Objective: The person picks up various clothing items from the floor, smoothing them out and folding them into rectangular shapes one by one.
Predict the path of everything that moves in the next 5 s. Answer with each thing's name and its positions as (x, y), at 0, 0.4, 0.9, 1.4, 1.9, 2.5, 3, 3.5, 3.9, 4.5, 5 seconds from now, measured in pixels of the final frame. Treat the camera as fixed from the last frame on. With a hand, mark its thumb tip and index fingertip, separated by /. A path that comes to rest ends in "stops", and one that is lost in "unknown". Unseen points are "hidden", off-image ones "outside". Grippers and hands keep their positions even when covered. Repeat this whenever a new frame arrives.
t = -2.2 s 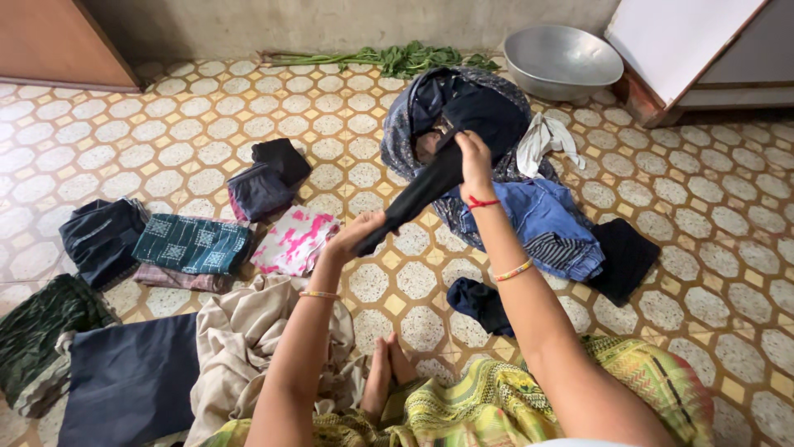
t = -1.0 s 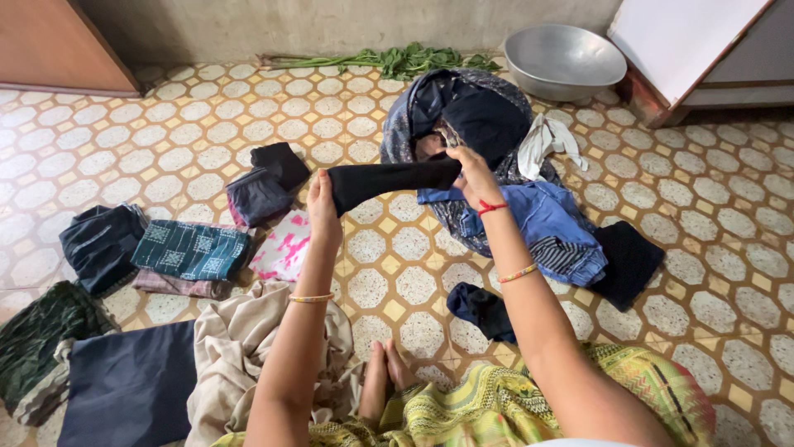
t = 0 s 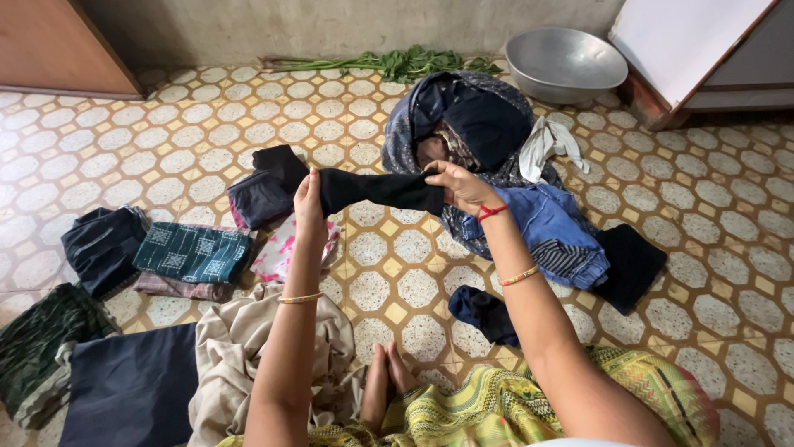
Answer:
black sock: (382, 189) (386, 186) (380, 179) (425, 227) (387, 212) (400, 191) (395, 215) (381, 213) (382, 207) (384, 202) (383, 198)
left hand: (313, 172)/(325, 177) (318, 172)/(331, 178) (313, 175)/(323, 186) (411, 220)/(406, 201) (388, 187)/(389, 187) (403, 202)/(393, 178) (387, 187)/(387, 184) (375, 183)/(370, 176) (380, 184)/(372, 171) (387, 187)/(383, 171) (385, 189)/(362, 154)
right hand: (428, 178)/(424, 172) (436, 173)/(432, 158) (438, 164)/(451, 159) (413, 192)/(402, 192) (411, 181)/(412, 167) (419, 154)/(416, 148) (413, 165)/(415, 164) (402, 179)/(398, 181) (400, 185)/(395, 183) (399, 189)/(398, 184) (407, 186)/(400, 185)

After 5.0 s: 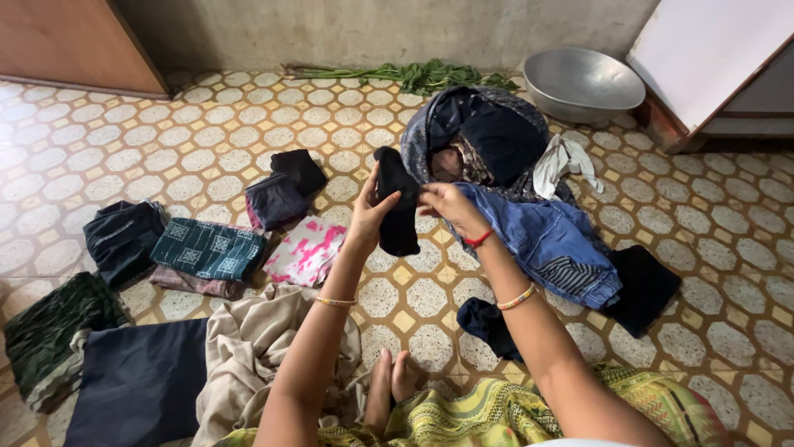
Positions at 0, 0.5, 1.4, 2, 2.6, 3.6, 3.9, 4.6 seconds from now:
black sock: (397, 205) (399, 208) (395, 214) (425, 219) (413, 209) (422, 215) (419, 217) (413, 215)
left hand: (399, 196)/(379, 161) (401, 199)/(380, 160) (387, 197)/(372, 174) (414, 202)/(409, 146) (398, 190)/(410, 193) (409, 191)/(418, 204) (402, 189)/(411, 203) (399, 189)/(412, 196)
right hand: (421, 194)/(414, 193) (421, 188)/(405, 193) (414, 196)/(408, 199) (435, 186)/(422, 182) (441, 193)/(430, 196) (430, 172)/(430, 164) (419, 192)/(419, 181) (447, 169)/(449, 164)

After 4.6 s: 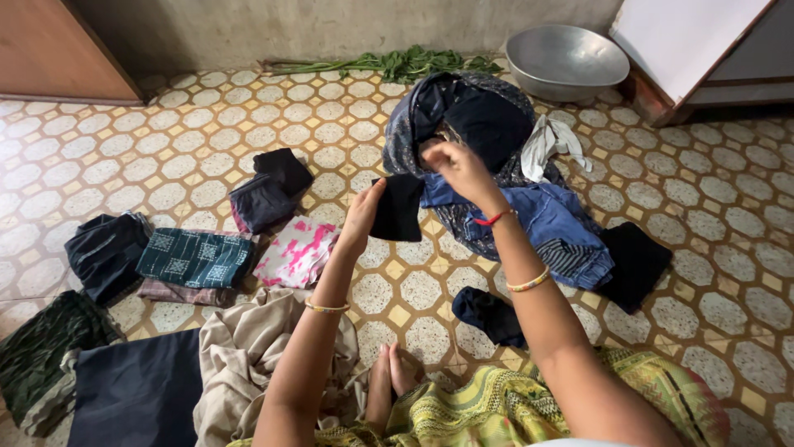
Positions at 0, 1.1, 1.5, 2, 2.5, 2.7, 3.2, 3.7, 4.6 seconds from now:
black sock: (397, 209) (500, 262) (501, 293) (511, 297) (535, 323) stops
blue denim pants: (548, 227) (548, 227) (548, 227) (548, 227) (541, 176) (545, 172) (492, 167) (438, 274) (394, 255)
left hand: (381, 183)/(396, 189) (487, 272)/(488, 270) (481, 292)/(473, 278) (486, 295)/(472, 282) (492, 291)/(478, 287) (467, 279)/(454, 270) (423, 169)/(411, 145) (394, 217)/(384, 210) (392, 218)/(377, 211)
right hand: (429, 159)/(431, 154) (485, 254)/(484, 252) (518, 315)/(524, 321) (517, 256)/(527, 249) (553, 240)/(577, 228) (531, 204)/(537, 204) (495, 131)/(466, 140) (405, 191)/(405, 187) (389, 225)/(381, 182)

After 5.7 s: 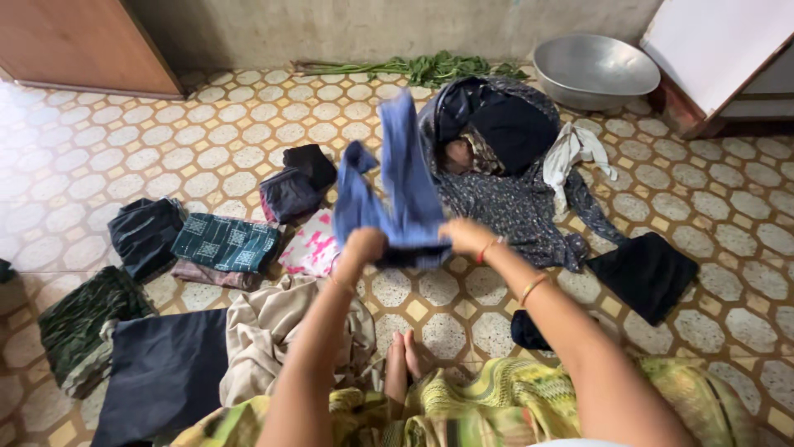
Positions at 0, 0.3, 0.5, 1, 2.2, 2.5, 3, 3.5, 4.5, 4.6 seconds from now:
blue denim pants: (395, 211) (390, 238) (388, 227) (406, 224) (492, 262) (492, 272) (486, 279) (510, 265) (489, 283) (469, 284)
left hand: (379, 245)/(380, 246) (378, 259)/(367, 256) (389, 245)/(378, 236) (466, 254)/(475, 246) (525, 305)/(518, 297) (495, 234)/(480, 231) (508, 261)/(500, 258) (536, 306)/(537, 276) (520, 277)/(486, 269) (493, 238)/(462, 238)
right hand: (450, 242)/(441, 240) (440, 286)/(447, 270) (400, 254)/(405, 253) (429, 237)/(418, 234) (496, 276)/(482, 269) (485, 269)/(472, 263) (489, 277)/(475, 271) (508, 265)/(494, 257) (449, 229)/(434, 223) (434, 224)/(420, 220)

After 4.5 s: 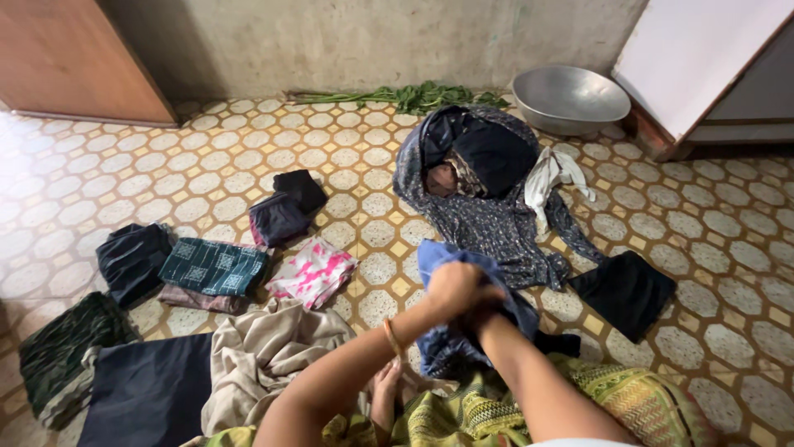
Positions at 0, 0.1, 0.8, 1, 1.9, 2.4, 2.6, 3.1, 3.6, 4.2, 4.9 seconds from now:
blue denim pants: (471, 304) (452, 306) (391, 259) (394, 253) (412, 218) (397, 219) (393, 276) (389, 319) (393, 300) (379, 233) (381, 293)
left hand: (500, 298)/(469, 291) (473, 260)/(444, 261) (352, 193)/(339, 202) (336, 186)/(327, 194) (245, 191)/(259, 195) (236, 213)/(254, 207) (284, 258)/(294, 267) (352, 295)/(327, 307) (354, 313)/(342, 309) (292, 234)/(291, 242) (285, 286)/(281, 288)
right hand: (431, 253)/(417, 248) (416, 248)/(403, 244) (360, 248)/(345, 246) (335, 259)/(320, 257) (607, 121)/(605, 117) (588, 171)/(588, 171) (515, 209)/(524, 214) (495, 246)/(498, 246) (501, 223)/(489, 210) (532, 161)/(528, 151) (525, 177)/(528, 175)

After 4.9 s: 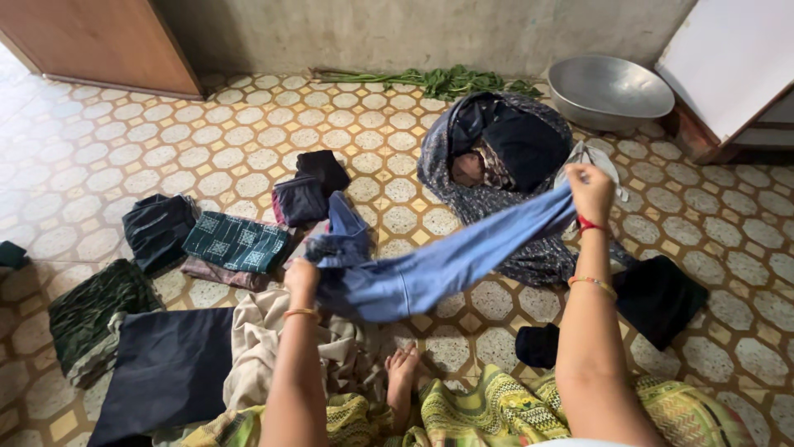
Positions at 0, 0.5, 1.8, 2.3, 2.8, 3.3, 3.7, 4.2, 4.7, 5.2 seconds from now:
blue denim pants: (403, 276) (407, 291) (399, 238) (401, 245) (410, 228) (413, 245) (438, 269) (462, 219) (447, 255) (502, 286)
left hand: (308, 261)/(304, 262) (352, 260)/(357, 244) (339, 160)/(346, 168) (335, 152)/(335, 163) (466, 209)/(455, 212) (484, 228)/(481, 227) (495, 289)/(502, 275) (515, 245)/(499, 234) (513, 279)/(506, 276) (503, 254)/(488, 231)
right hand: (566, 168)/(568, 167) (512, 211)/(520, 212) (421, 208)/(416, 206) (430, 231)/(432, 224) (418, 210)/(417, 199) (442, 219)/(432, 212) (458, 243)/(448, 236) (500, 206)/(487, 196) (462, 235)/(449, 228) (502, 268)/(487, 259)

